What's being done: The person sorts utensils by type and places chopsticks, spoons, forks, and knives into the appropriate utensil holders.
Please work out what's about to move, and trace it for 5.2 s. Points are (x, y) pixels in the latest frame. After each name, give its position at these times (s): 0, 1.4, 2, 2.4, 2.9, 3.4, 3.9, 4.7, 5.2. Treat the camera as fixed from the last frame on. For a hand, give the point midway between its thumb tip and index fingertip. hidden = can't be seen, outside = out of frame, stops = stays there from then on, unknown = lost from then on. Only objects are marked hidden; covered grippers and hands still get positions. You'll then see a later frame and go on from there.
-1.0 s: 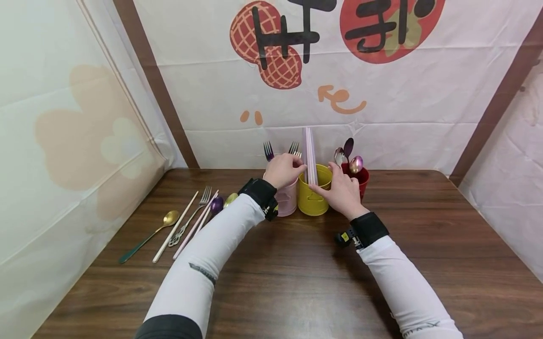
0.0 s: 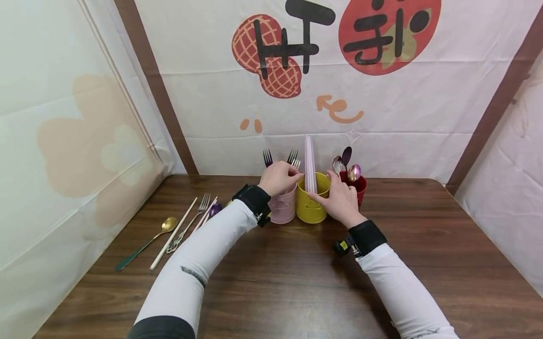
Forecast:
light blue chopstick: hidden (233, 231) (233, 231) (234, 231) (236, 216) (232, 178) (239, 124) (290, 150) (303, 163)
left hand: (290, 178) (225, 219) (226, 222) (230, 223) (230, 211) (222, 172) (236, 131) (281, 153) (292, 175)

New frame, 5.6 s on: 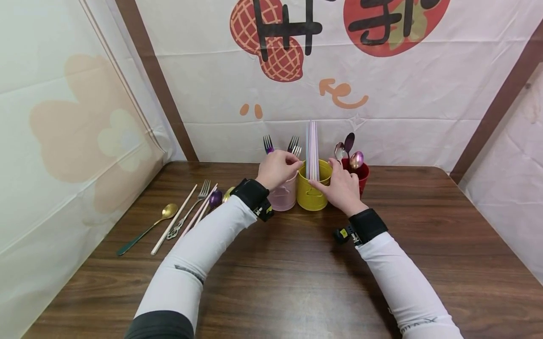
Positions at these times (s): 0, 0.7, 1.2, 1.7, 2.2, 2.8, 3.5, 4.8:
light blue chopstick: (229, 213) (229, 213) (229, 213) (229, 213) (233, 213) (238, 184) (224, 122) (297, 139)
left hand: (290, 165) (249, 175) (231, 195) (222, 212) (222, 214) (227, 186) (223, 134) (291, 148)

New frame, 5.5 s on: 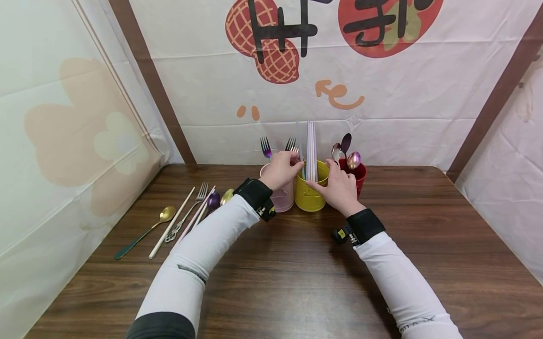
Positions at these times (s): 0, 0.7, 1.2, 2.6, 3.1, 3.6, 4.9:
iridescent spoon with ornate handle: (225, 200) (225, 200) (225, 200) (225, 200) (215, 222) (215, 222) (226, 157)
left hand: (292, 165) (290, 168) (252, 162) (208, 221) (208, 221) (209, 219) (219, 159)
right hand: (306, 171) (306, 172) (305, 171) (306, 171) (306, 171) (306, 171) (349, 157)

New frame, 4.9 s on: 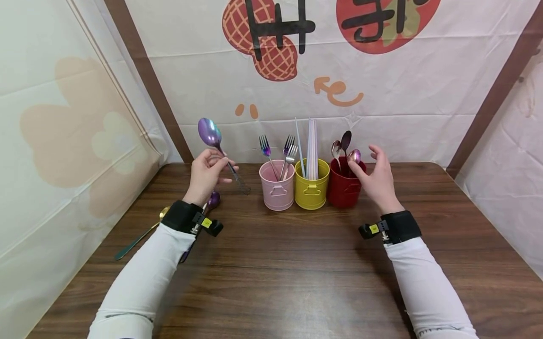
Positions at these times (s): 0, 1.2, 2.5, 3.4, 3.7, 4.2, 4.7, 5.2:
iridescent spoon with ornate handle: (224, 156) (306, 125) (340, 162) (336, 161) stops
left hand: (217, 158) (299, 129) (326, 167) (273, 176) (243, 171) (210, 182) (197, 204) (192, 218)
right hand: (348, 154) (343, 169) stops

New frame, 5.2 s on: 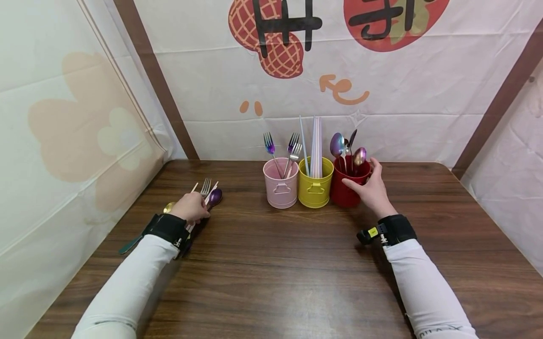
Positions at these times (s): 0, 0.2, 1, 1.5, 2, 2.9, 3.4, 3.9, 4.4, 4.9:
dark purple spoon: (203, 222) (204, 222) (219, 189) (242, 152) (290, 129) (330, 138) (338, 148) (343, 160) (340, 156) (340, 156)
left hand: (196, 214) (197, 214) (208, 183) (232, 151) (278, 128) (317, 133) (326, 149) (330, 162) (326, 164) (283, 176)

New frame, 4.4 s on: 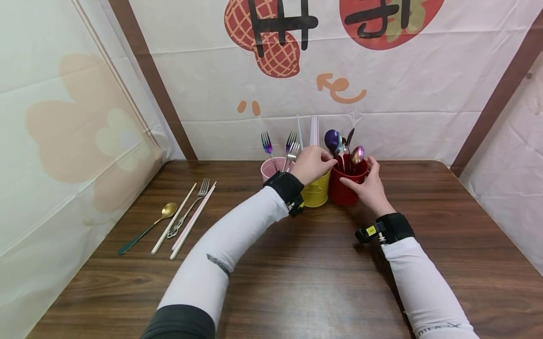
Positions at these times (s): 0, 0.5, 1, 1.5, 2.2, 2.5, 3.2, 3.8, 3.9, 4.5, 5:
cream white chopstick: (193, 222) (193, 222) (193, 222) (193, 222) (199, 221) (206, 208) (226, 141) (270, 119) (276, 123) (298, 140) (304, 146)
left hand: (323, 163) (279, 176) (213, 177) (190, 214) (193, 214) (199, 203) (219, 144) (263, 125) (268, 127) (287, 148) (291, 163)
right hand: (345, 167) (344, 167) (345, 167) (344, 167) (344, 167) (346, 163) (317, 161) (311, 165) stops

